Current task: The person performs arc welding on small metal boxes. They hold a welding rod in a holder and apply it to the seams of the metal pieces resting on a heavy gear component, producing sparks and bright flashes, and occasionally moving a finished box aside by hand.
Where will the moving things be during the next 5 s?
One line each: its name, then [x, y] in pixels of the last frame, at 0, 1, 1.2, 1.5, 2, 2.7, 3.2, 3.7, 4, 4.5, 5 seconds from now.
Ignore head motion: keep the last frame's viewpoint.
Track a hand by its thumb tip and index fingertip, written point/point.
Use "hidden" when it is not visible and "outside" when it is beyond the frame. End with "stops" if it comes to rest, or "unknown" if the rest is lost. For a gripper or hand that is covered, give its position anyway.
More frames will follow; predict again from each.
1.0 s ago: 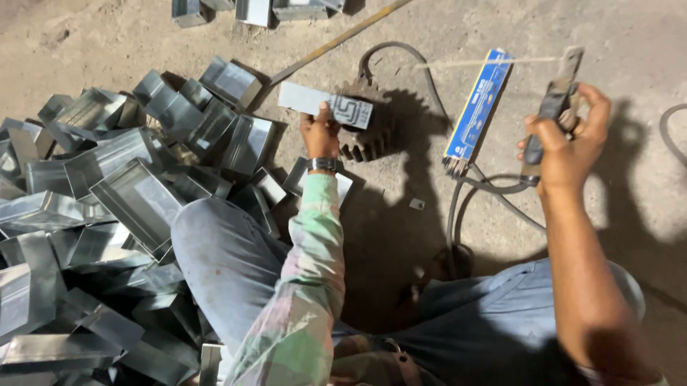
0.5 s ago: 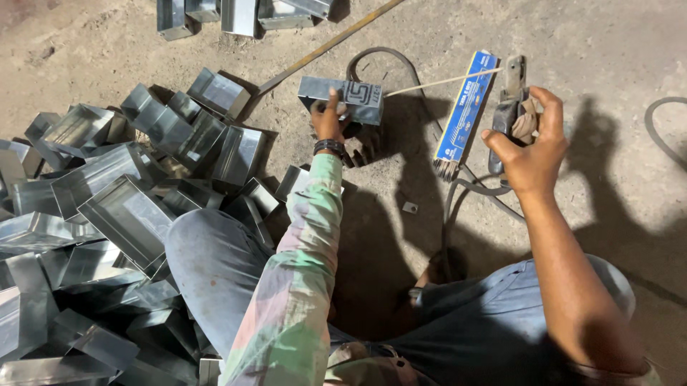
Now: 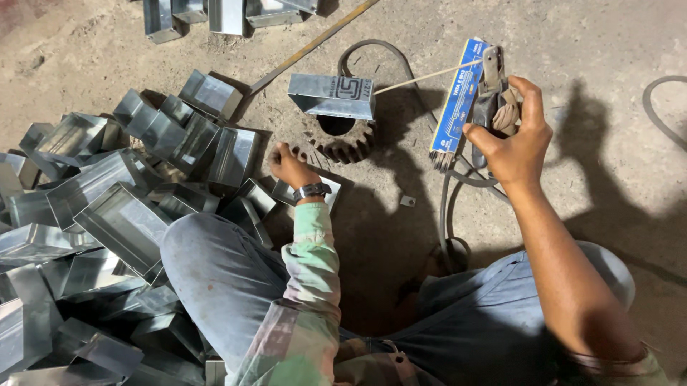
electrode holder with welding rod: [488, 102] [489, 97] [486, 99] [487, 103] [508, 133] [436, 147] [503, 113] [510, 100] [495, 102] [487, 100] [484, 99]
left hand: [278, 142]/[281, 146] [259, 144]/[271, 145] [260, 148]/[274, 149] [261, 147]/[274, 150] [284, 140]/[289, 141] [326, 88]/[327, 101] [329, 87]/[331, 97] [319, 99]/[319, 110] [300, 148]/[301, 151] stops
right hand: [470, 125]/[510, 84] [472, 125]/[507, 82] [466, 122]/[506, 82] [468, 123]/[506, 82] [511, 104]/[502, 117] [430, 164]/[429, 126] [496, 111]/[509, 95] [493, 121]/[528, 86] [477, 123]/[514, 82] [468, 125]/[505, 83] [466, 121]/[501, 78]

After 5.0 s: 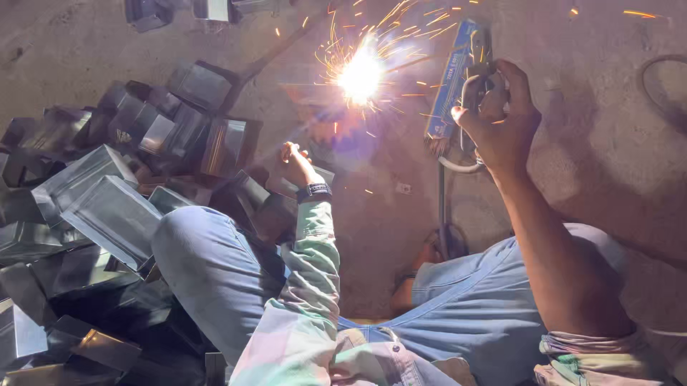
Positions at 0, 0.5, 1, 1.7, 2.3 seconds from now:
galvanized metal box with black printed logo: [321, 85] [321, 85] [321, 85] [322, 75] [333, 100]
electrode holder with welding rod: [479, 86] [482, 84] [479, 85] [507, 84] [491, 94]
left hand: [293, 145]/[290, 146] [288, 142]/[290, 145] [291, 141]/[293, 145] [315, 67]/[311, 62] [310, 81]/[308, 74]
right hand: [460, 109]/[496, 64] [462, 108]/[502, 64] [461, 108]/[498, 65] [483, 106]/[526, 68] [471, 116]/[511, 72]

